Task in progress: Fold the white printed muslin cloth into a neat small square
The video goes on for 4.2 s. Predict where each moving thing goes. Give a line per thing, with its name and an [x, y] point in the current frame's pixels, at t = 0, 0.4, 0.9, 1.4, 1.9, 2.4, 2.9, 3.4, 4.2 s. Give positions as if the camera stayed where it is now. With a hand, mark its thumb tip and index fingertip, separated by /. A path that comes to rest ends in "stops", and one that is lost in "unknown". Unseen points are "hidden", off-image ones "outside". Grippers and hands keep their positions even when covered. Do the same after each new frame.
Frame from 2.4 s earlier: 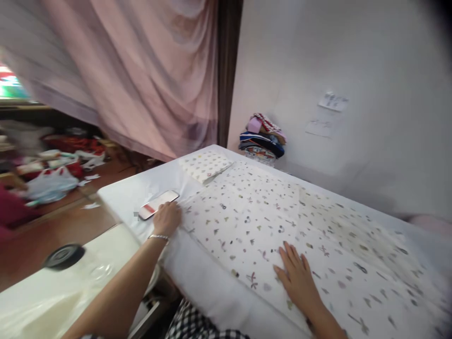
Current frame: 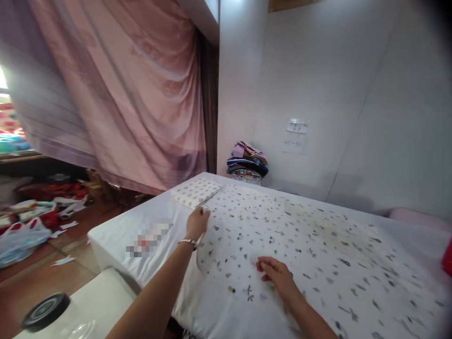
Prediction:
white printed muslin cloth: [297, 254] [309, 256] [315, 262] [337, 270] [336, 271] [338, 266] [328, 259] stops
left hand: [209, 212]/[207, 216] [325, 276]/[324, 272] [314, 303]/[324, 291] [295, 292]/[304, 283] [280, 298]/[293, 294] [286, 292]/[297, 293] [291, 296]/[290, 296] [289, 297]/[288, 297] [287, 296]/[286, 297]
right hand: [262, 260]/[257, 260] [323, 248]/[308, 256] [314, 272]/[309, 267] outside outside outside outside outside outside

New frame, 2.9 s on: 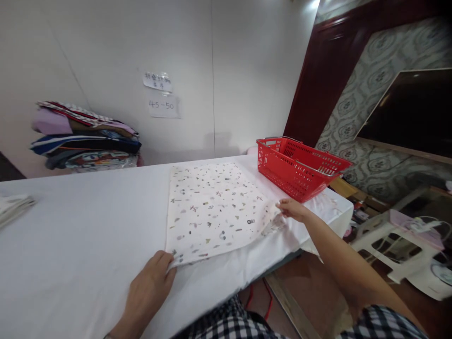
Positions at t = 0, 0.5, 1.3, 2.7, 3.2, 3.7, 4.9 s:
right hand: [275, 205]/[280, 206] [276, 221]/[282, 222] [282, 222]/[285, 222] [282, 222]/[287, 225] [283, 228]/[289, 230] [282, 222]/[287, 222] [277, 224]/[284, 224]

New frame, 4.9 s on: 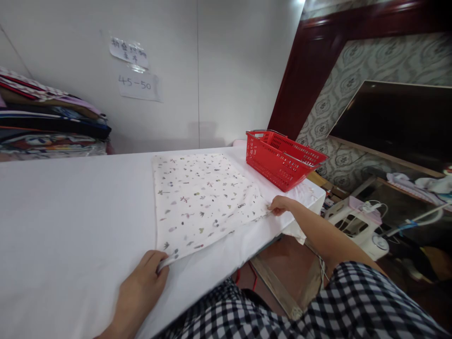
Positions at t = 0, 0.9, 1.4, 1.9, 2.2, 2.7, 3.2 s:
white printed muslin cloth: [203, 196] [205, 195] [179, 204] [187, 113] [155, 107] [152, 197] [136, 216]
left hand: [162, 262]/[166, 260] [149, 254]/[154, 240] unknown
right hand: [265, 210]/[271, 210] [269, 195]/[270, 192] [271, 187]/[265, 186] [249, 82]/[250, 79] [237, 124]/[237, 123] [211, 220]/[212, 221] [177, 262]/[178, 261]

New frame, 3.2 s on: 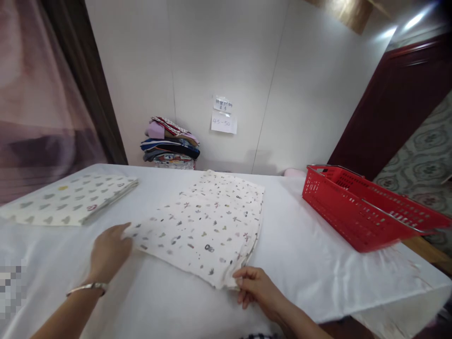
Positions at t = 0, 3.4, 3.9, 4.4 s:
white printed muslin cloth: [212, 224] [222, 216] [222, 229] [223, 230]
left hand: [133, 234]/[138, 225] [131, 247]/[138, 243] [119, 271]/[132, 261] [115, 280]/[117, 263]
right hand: [236, 283]/[234, 281] [291, 242]/[290, 240] unknown

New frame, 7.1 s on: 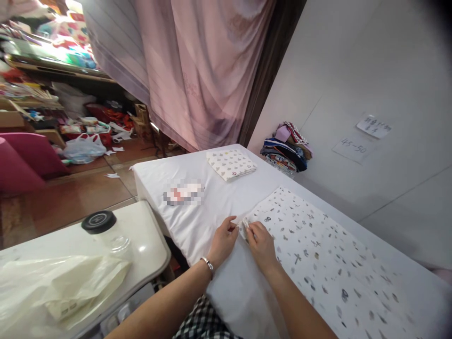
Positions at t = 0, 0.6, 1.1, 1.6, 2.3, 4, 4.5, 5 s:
white printed muslin cloth: [325, 259] [324, 258] [325, 258] [324, 258] [316, 263] [288, 243] [287, 248] [291, 252]
left hand: [237, 228]/[238, 218] [238, 227]/[237, 217] [236, 227]/[237, 218] [237, 226]/[236, 217] [230, 223]/[229, 212] unknown
right hand: [248, 228]/[244, 231] [245, 232]/[240, 233] [246, 230]/[241, 235] [244, 231]/[238, 233] [298, 301]/[290, 286] outside outside outside

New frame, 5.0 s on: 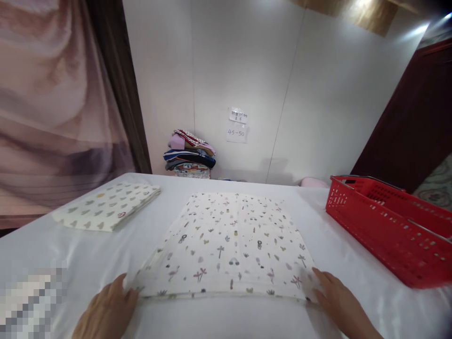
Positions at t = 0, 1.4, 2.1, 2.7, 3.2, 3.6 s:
left hand: [131, 286]/[126, 273] [193, 231]/[190, 221] [207, 205]/[202, 199] unknown
right hand: [316, 289]/[311, 271] [267, 225]/[270, 218] [251, 202]/[253, 198] [265, 202]/[269, 198] [238, 200]/[241, 194] [233, 201]/[236, 196]

